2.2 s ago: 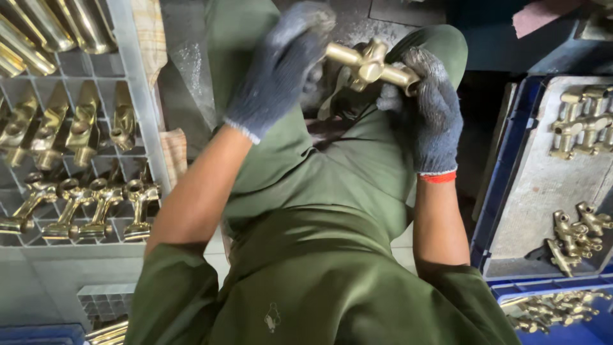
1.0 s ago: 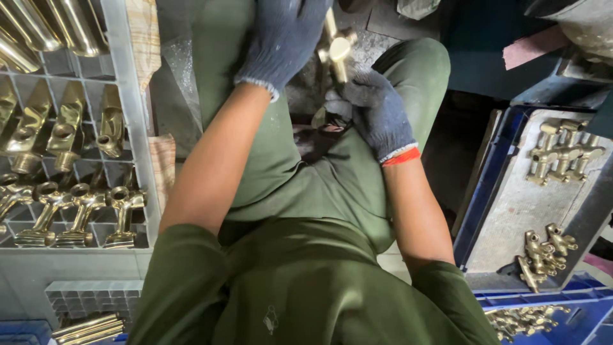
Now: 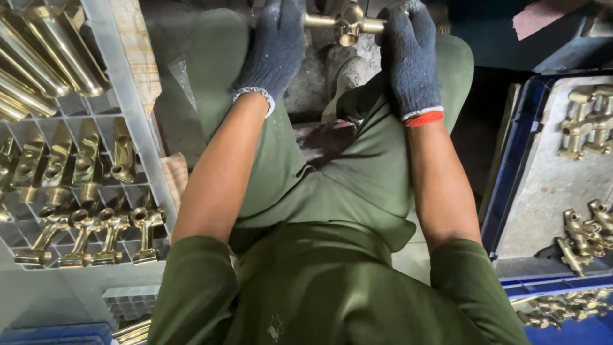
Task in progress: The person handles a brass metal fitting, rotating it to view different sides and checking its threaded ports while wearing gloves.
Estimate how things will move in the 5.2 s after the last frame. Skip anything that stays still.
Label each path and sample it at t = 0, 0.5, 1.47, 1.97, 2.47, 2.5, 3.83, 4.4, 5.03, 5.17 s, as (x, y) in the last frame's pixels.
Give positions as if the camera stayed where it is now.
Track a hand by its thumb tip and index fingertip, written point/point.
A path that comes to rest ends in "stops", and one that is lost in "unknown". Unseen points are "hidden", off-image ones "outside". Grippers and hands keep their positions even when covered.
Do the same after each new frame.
brass cross-shaped faucet fitting: (350, 23) (364, 80) (333, 157) (319, 19) (321, 11) (321, 12) (322, 37) (324, 20) (313, 21) (309, 21)
left hand: (291, 32)/(287, 16) (318, 73)/(318, 70) (267, 171)/(267, 139) (274, 30)/(273, 34) (279, 22)/(276, 20) (279, 22)/(276, 20) unknown
right hand: (394, 12)/(386, 20) (402, 71)/(386, 63) (408, 167)/(390, 125) (367, 5)/(358, 5) outside/(365, 4) outside/(366, 5) (393, 19)/(375, 34) (376, 1)/(362, 11) outside/(343, 25) outside/(340, 23)

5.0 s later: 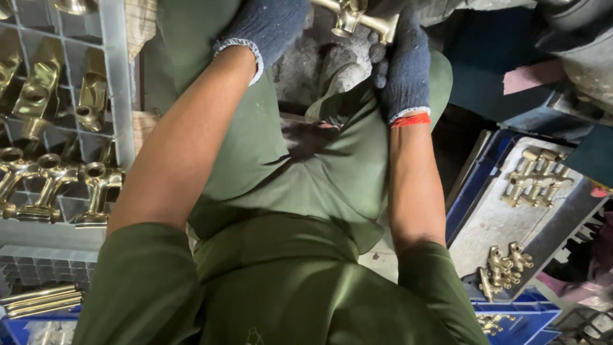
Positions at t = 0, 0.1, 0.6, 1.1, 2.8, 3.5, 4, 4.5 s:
brass cross-shaped faucet fitting: (351, 13) (344, 12) (357, 51) (341, 34) (347, 19) (365, 53) (358, 39) (352, 40)
left hand: (294, 17)/(288, 21) (290, 16)/(284, 22) (282, 40)/(294, 41) (278, 27)/(277, 25) outside/(303, 7) (326, 54)/(317, 18) (301, 7)/outside (301, 19)/outside
right hand: (413, 6)/(384, 28) (405, 7)/(380, 25) (426, 64)/(408, 58) (400, 51)/(394, 54) (398, 46)/(389, 50) (422, 73)/(417, 67) (416, 60)/(407, 56) (403, 61)/(394, 70)

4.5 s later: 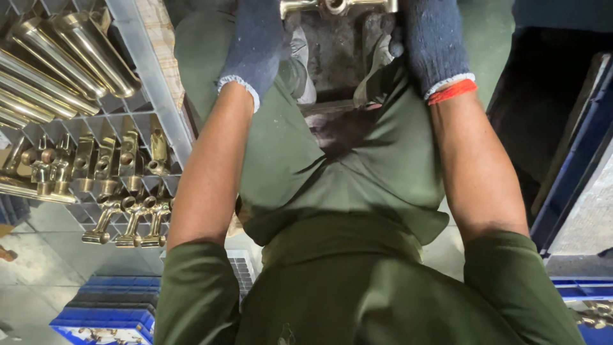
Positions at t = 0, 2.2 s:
brass cross-shaped faucet fitting: (334, 4) outside
left hand: (276, 7)/outside (317, 13)/(318, 1)
right hand: outside/(396, 14) outside

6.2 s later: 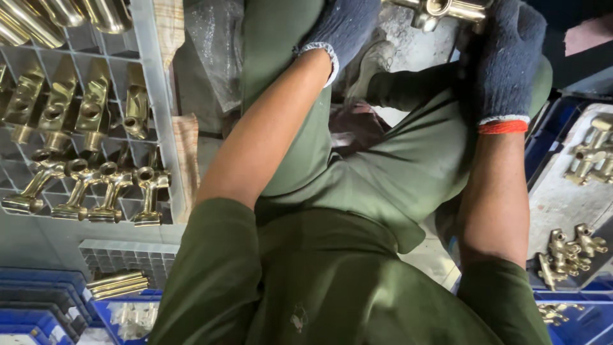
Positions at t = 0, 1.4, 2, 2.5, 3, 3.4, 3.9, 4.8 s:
brass cross-shaped faucet fitting: (434, 7) (392, 204) (413, 231) (419, 228) (435, 232) (383, 130) (366, 11) outside
left hand: (370, 6)/(366, 7) (409, 142)/(419, 118) (492, 191)/(451, 184) (462, 188)/(487, 152) (362, 234)/(404, 193) (296, 131)/(323, 98) (286, 4)/(286, 1) outside
right hand: outside/(491, 30) (381, 260)/(408, 210) (405, 287)/(404, 220) (446, 271)/(407, 215) (514, 262)/(478, 207) (446, 143)/(482, 108) (423, 28)/(426, 24) (491, 19)/outside

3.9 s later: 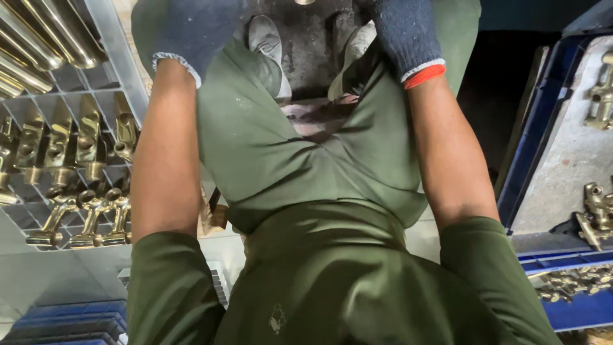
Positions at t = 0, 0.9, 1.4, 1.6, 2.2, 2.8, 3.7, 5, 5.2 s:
brass cross-shaped faucet fitting: (305, 2) outside (373, 46) (346, 117) outside outside (368, 61) outside outside
left hand: (230, 11)/(230, 8) outside (303, 72)/(292, 10) (279, 134)/(256, 61) outside (285, 27)/outside (378, 73)/(346, 49) outside outside
right hand: (364, 7)/(367, 4) outside (415, 59)/(433, 12) (397, 154)/(454, 78) outside (400, 15)/outside (349, 69)/(389, 24) outside outside

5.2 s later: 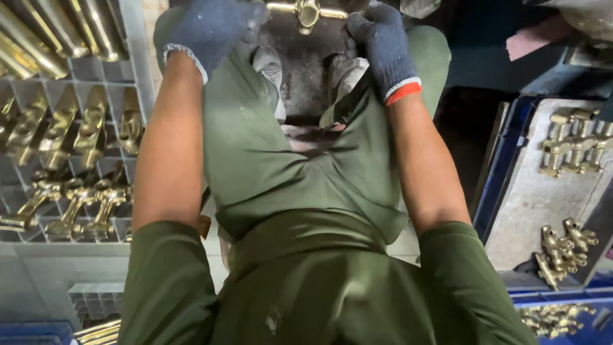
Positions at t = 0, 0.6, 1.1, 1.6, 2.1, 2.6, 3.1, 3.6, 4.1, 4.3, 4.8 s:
brass cross-shaped faucet fitting: (306, 11) (369, 9) (375, 45) (357, 117) (315, 15) (354, 45) (376, 17) (361, 71) (349, 48) (340, 60) (343, 71)
left hand: (258, 9)/(258, 18) (327, 25)/outside (345, 49)/(336, 6) (306, 111)/(297, 75) (266, 19)/(253, 2) (286, 62)/(286, 20) (336, 14)/(318, 8) (348, 64)/(330, 55) (332, 25)/(341, 18) (329, 23)/(329, 33) (351, 80)/(327, 70)
right hand: (351, 20)/(350, 29) (401, 30)/(400, 6) (414, 67)/(408, 50) (403, 136)/(441, 95) (358, 25)/(362, 18) (388, 67)/(395, 33) (409, 32)/(402, 31) (351, 87)/(383, 36) (337, 62)/(336, 44) (335, 61)/(334, 62) (331, 103)/(338, 92)

